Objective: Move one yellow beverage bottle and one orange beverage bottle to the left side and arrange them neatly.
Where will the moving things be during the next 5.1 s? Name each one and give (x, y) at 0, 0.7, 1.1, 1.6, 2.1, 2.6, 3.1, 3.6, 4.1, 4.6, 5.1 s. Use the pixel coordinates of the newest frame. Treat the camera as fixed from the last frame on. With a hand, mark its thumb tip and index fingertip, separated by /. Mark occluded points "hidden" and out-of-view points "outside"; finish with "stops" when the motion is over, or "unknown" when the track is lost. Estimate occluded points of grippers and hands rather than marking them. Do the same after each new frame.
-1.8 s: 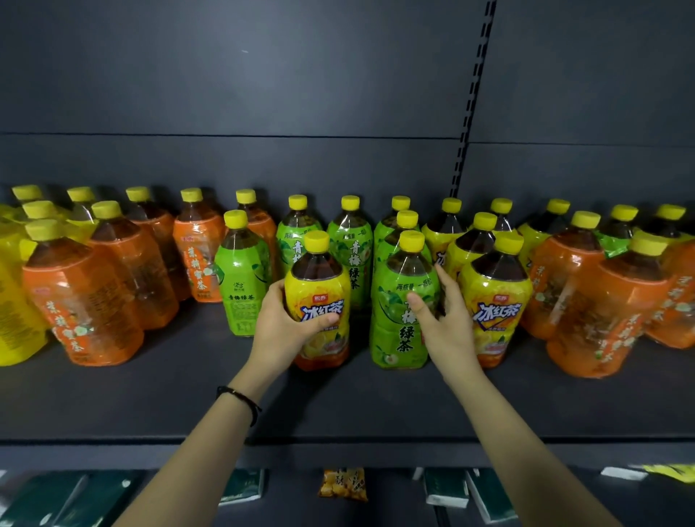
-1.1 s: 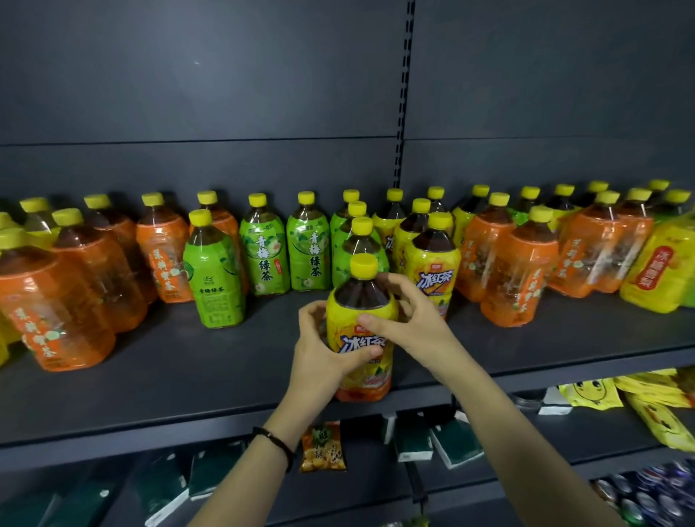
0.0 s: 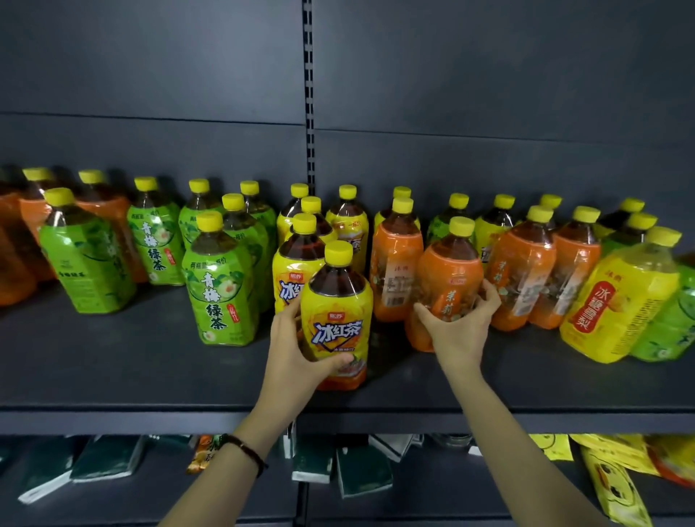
yellow-label iced tea bottle: (337, 323) (357, 311) (369, 304) (364, 267) (357, 256) stops
orange tea bottle: (447, 288) (517, 286) (517, 286) (517, 286) (517, 286) (517, 286) (509, 292) (478, 294) (409, 300) (109, 316) outside
orange tea bottle: (395, 264) (397, 257) (433, 270) (439, 273) (434, 279) (428, 302) (419, 306) (415, 308) (310, 305) outside outside
left hand: (351, 356)/(307, 296) (374, 341)/(327, 293) (385, 334)/(337, 295) (378, 290)/(341, 257) (367, 276)/(328, 245) (420, 312)/(388, 276) (431, 331)/(402, 291) (428, 338)/(400, 294) (327, 340)/(296, 292) outside outside
right hand: (416, 304)/(481, 277) (373, 262)/(419, 237) (416, 270)/(460, 244) (425, 276)/(471, 246) (424, 283)/(463, 251) (431, 312)/(453, 264) (507, 297)/(540, 279) (463, 314)/(496, 281) (397, 319)/(430, 276) (74, 351)/(157, 285) outside/(50, 291)

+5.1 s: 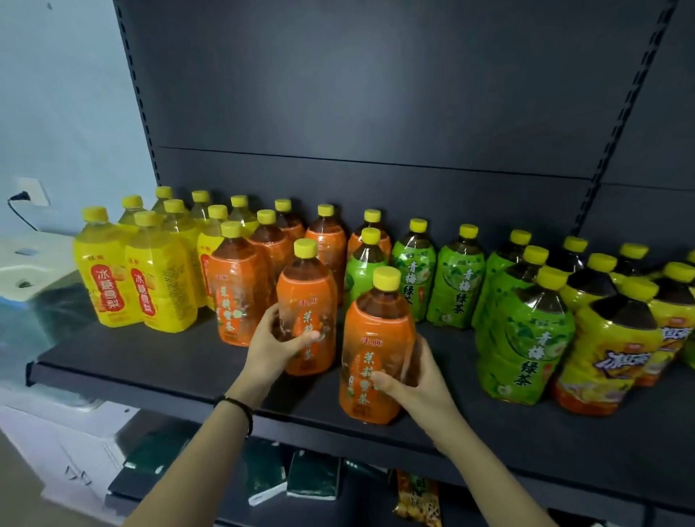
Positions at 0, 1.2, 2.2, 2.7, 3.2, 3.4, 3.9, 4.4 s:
orange tea bottle: (377, 353) (313, 305) (303, 298) stops
orange tea bottle: (307, 312) (231, 285) (243, 287) (245, 287) (243, 287) (244, 288) (244, 288) hidden
green tea bottle: (365, 269) (365, 269) (367, 289) (392, 300) (398, 288) stops
left hand: (325, 334)/(292, 303) (244, 311)/(220, 279) (251, 313)/(229, 281) (252, 315)/(229, 283) (252, 314)/(231, 284) (229, 330)/(225, 312) (363, 385)/(363, 366) outside/(678, 462)
right hand: (368, 379)/(392, 326) (291, 316)/(336, 300) (342, 280)/(391, 275) (400, 298)/(431, 287) (373, 292)/(437, 279) (384, 329)/(411, 318) (464, 412)/(483, 388) outside

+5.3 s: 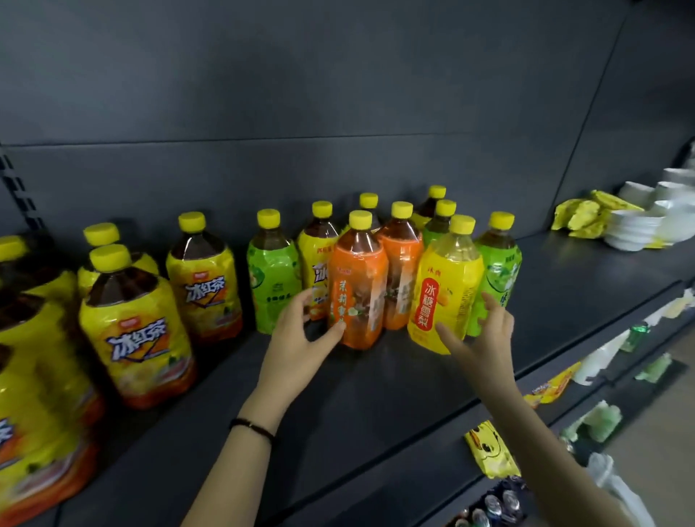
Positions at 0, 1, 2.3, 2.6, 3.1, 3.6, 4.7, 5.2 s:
yellow pear drink bottle: (445, 289) (427, 324) (241, 416) (136, 470) outside outside hidden hidden
left hand: (344, 323)/(316, 287) (380, 321)/(345, 313) (300, 425)/(207, 403) (196, 493)/(80, 461) outside outside unknown
right hand: (436, 328)/(482, 293) (435, 362)/(445, 299) (387, 283)/(423, 249) (389, 279)/(425, 250) (223, 432)/(227, 398) outside/(52, 389) unknown

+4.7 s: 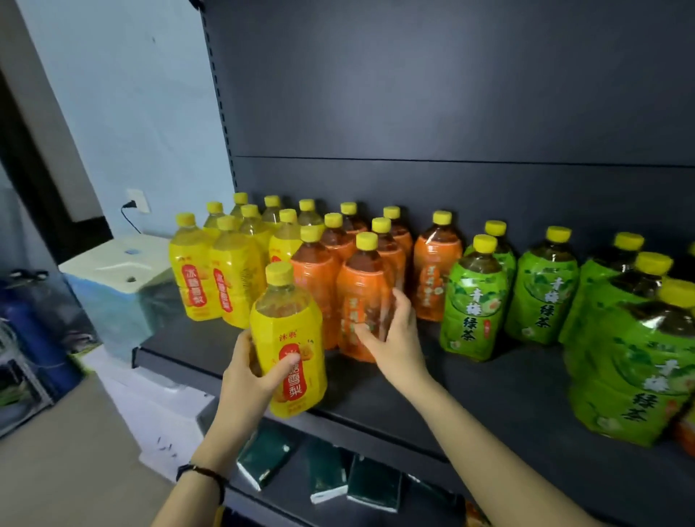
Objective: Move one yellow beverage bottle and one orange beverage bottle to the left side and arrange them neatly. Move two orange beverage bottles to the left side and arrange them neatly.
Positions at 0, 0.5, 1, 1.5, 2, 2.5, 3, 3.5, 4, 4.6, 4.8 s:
yellow pear drink bottle: (288, 344) (265, 294) (276, 284) (279, 289) stops
left hand: (298, 357)/(272, 324) (266, 305)/(239, 281) (273, 299)/(251, 288) (282, 325)/(274, 323) (646, 482)/(605, 430) outside outside outside outside outside outside
right hand: (355, 326)/(391, 286) (369, 318)/(401, 287) (374, 319)/(407, 287) (399, 338)/(403, 324) outside outside outside outside outside outside outside

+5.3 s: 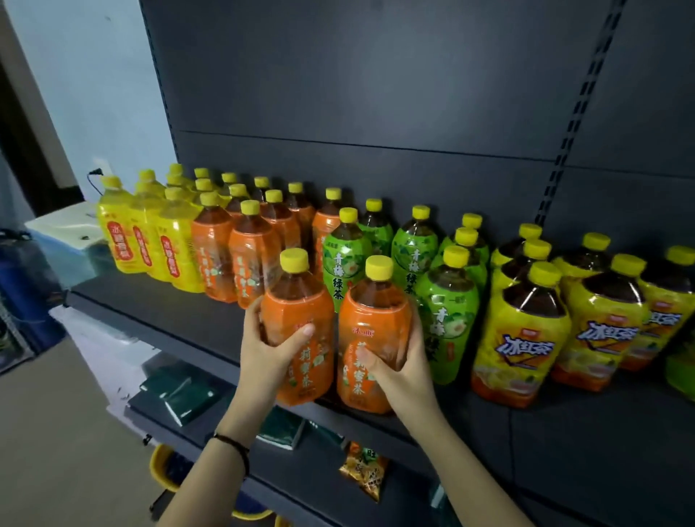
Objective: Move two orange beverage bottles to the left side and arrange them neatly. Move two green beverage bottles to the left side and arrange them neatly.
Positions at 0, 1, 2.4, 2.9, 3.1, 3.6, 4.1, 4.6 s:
orange tea bottle: (298, 334) (318, 258) (322, 237) stops
orange tea bottle: (375, 340) (342, 298) (293, 271) stops
left hand: (313, 328)/(277, 292) (314, 255)/(295, 235) (276, 321)/(277, 320) (483, 404)/(489, 372) (609, 462)/(597, 420) outside/(684, 360) outside outside
right hand: (352, 352)/(404, 294) (315, 308)/(378, 274) (335, 340)/(340, 332) (589, 455)/(630, 424) outside outside outside outside

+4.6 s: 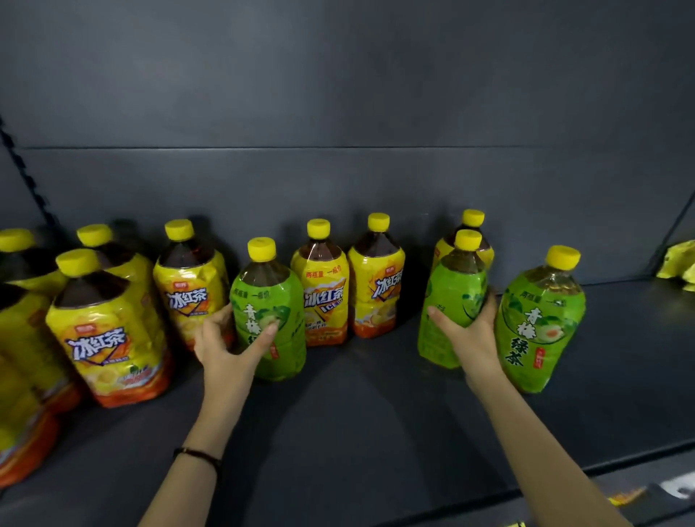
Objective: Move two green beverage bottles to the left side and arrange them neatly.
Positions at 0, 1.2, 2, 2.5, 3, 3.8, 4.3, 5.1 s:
green tea bottle: (268, 314) (224, 436) outside outside outside outside outside outside
green tea bottle: (453, 303) (334, 407) outside outside outside outside outside outside
left hand: (281, 324)/(240, 304) (272, 466)/(189, 410) outside outside outside outside outside outside
right hand: (423, 305)/(480, 282) (324, 453)/(358, 368) outside outside outside outside outside outside

